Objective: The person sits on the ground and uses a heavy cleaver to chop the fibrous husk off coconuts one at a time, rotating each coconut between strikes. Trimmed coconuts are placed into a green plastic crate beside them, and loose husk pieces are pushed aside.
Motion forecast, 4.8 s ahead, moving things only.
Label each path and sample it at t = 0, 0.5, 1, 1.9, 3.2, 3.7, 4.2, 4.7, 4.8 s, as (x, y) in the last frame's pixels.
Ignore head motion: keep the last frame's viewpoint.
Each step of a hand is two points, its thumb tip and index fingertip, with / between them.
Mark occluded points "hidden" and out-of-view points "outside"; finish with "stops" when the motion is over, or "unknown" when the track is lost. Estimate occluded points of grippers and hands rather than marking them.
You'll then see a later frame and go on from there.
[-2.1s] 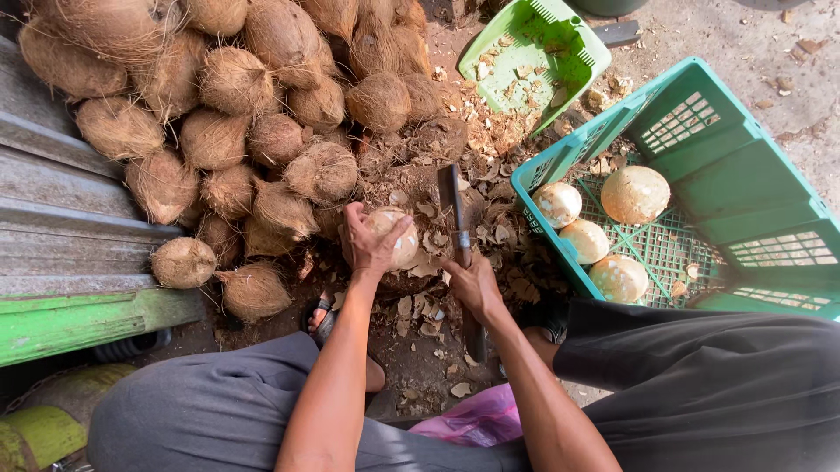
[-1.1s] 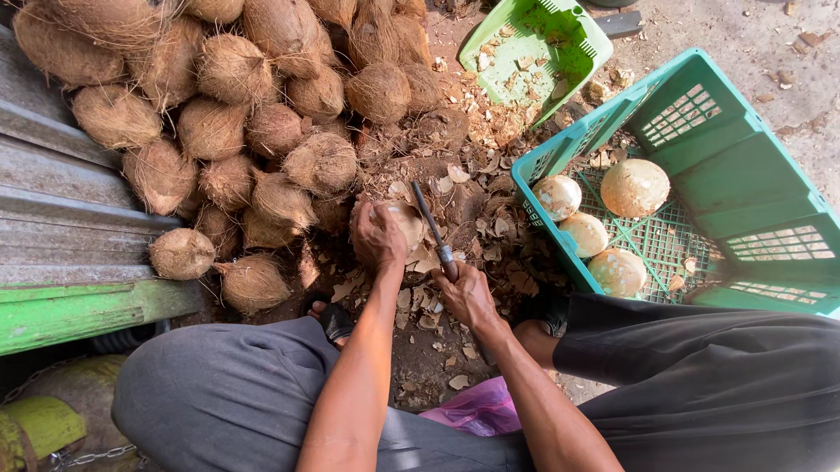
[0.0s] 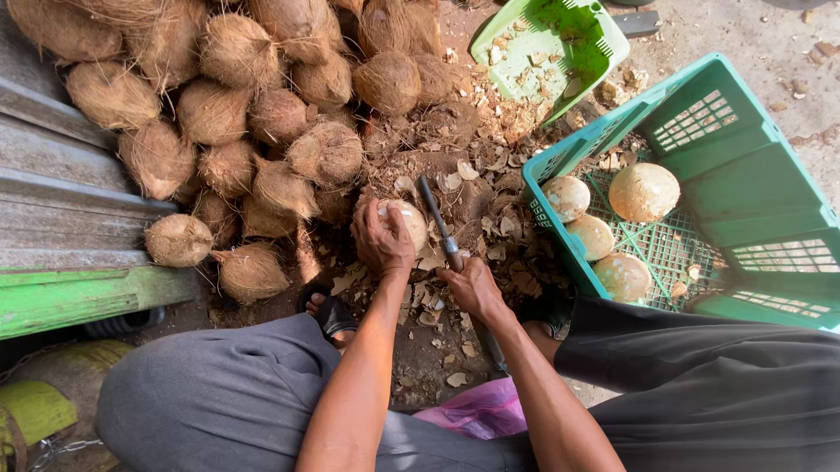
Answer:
long-handled cleaver: (451, 249) (449, 252) (448, 257) (436, 258) (453, 244) (460, 243) (459, 238) (457, 244) (451, 250)
left hand: (392, 207)/(376, 201) (389, 208)/(377, 202) (391, 202)/(371, 198) (388, 203)/(369, 216) (387, 202)/(378, 209) (395, 202)/(374, 198) (401, 203)/(374, 198) (388, 195)/(385, 211) (391, 199)/(388, 218)
right hand: (442, 269)/(456, 282) (435, 269)/(449, 282) (436, 275)/(453, 291) (427, 274)/(437, 291) (445, 262)/(454, 279) (443, 262)/(458, 275) (439, 252)/(460, 270) (439, 260)/(451, 279) (436, 266)/(448, 284)

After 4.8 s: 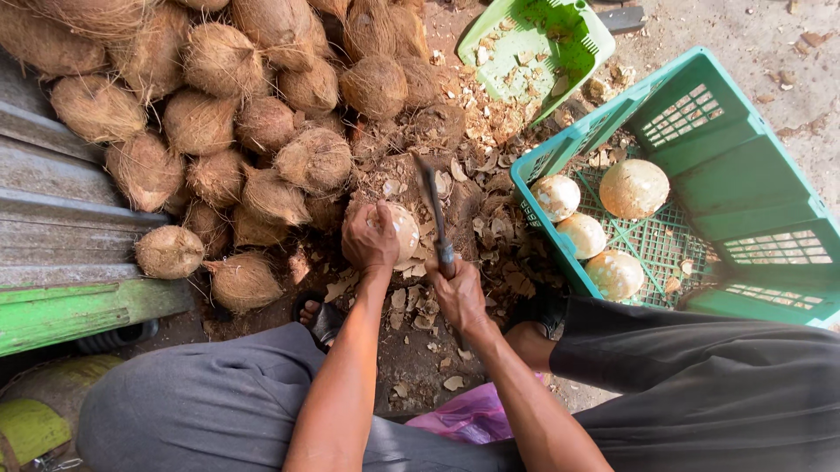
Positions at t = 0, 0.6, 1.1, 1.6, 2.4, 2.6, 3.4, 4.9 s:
left hand: (384, 203)/(381, 222) (384, 200)/(378, 211) (383, 207)/(381, 213) (385, 205)/(381, 207) (379, 208)/(379, 211) (382, 206)/(379, 210) (377, 203)/(380, 217) (417, 232)/(378, 184)

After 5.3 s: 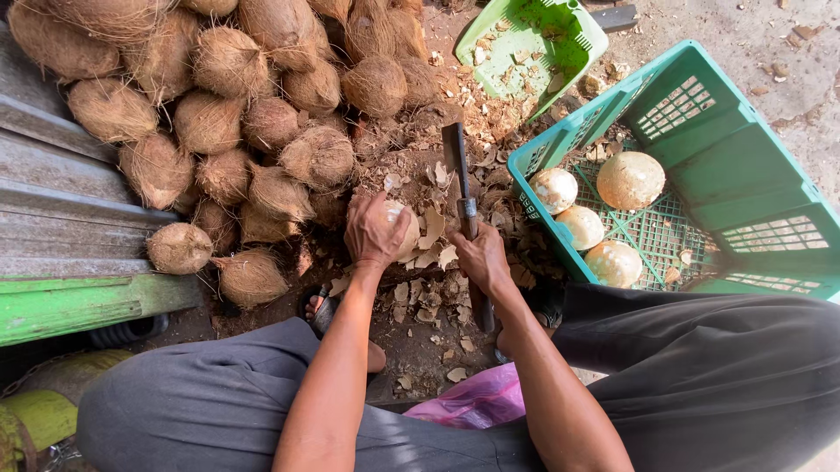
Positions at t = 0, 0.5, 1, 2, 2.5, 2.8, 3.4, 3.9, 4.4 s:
long-handled cleaver: (469, 214) (431, 248) (444, 244) (434, 253) (446, 251) (447, 238) (445, 246) (448, 239) (461, 226)
left hand: (406, 206)/(381, 192) (373, 185)/(377, 210) (385, 193)/(370, 204) (383, 197)/(385, 202) (386, 188)/(370, 192) (383, 201)/(381, 217) (385, 204)/(382, 213) (416, 223)/(370, 206) (406, 218)/(382, 197)
right hand: (450, 231)/(460, 247) (429, 257)/(441, 271) (437, 260)/(442, 275) (437, 264)/(448, 281) (434, 268)/(461, 279) (432, 255)/(451, 275) (434, 265)/(449, 277) (438, 259)/(440, 266) (447, 242)/(452, 254)

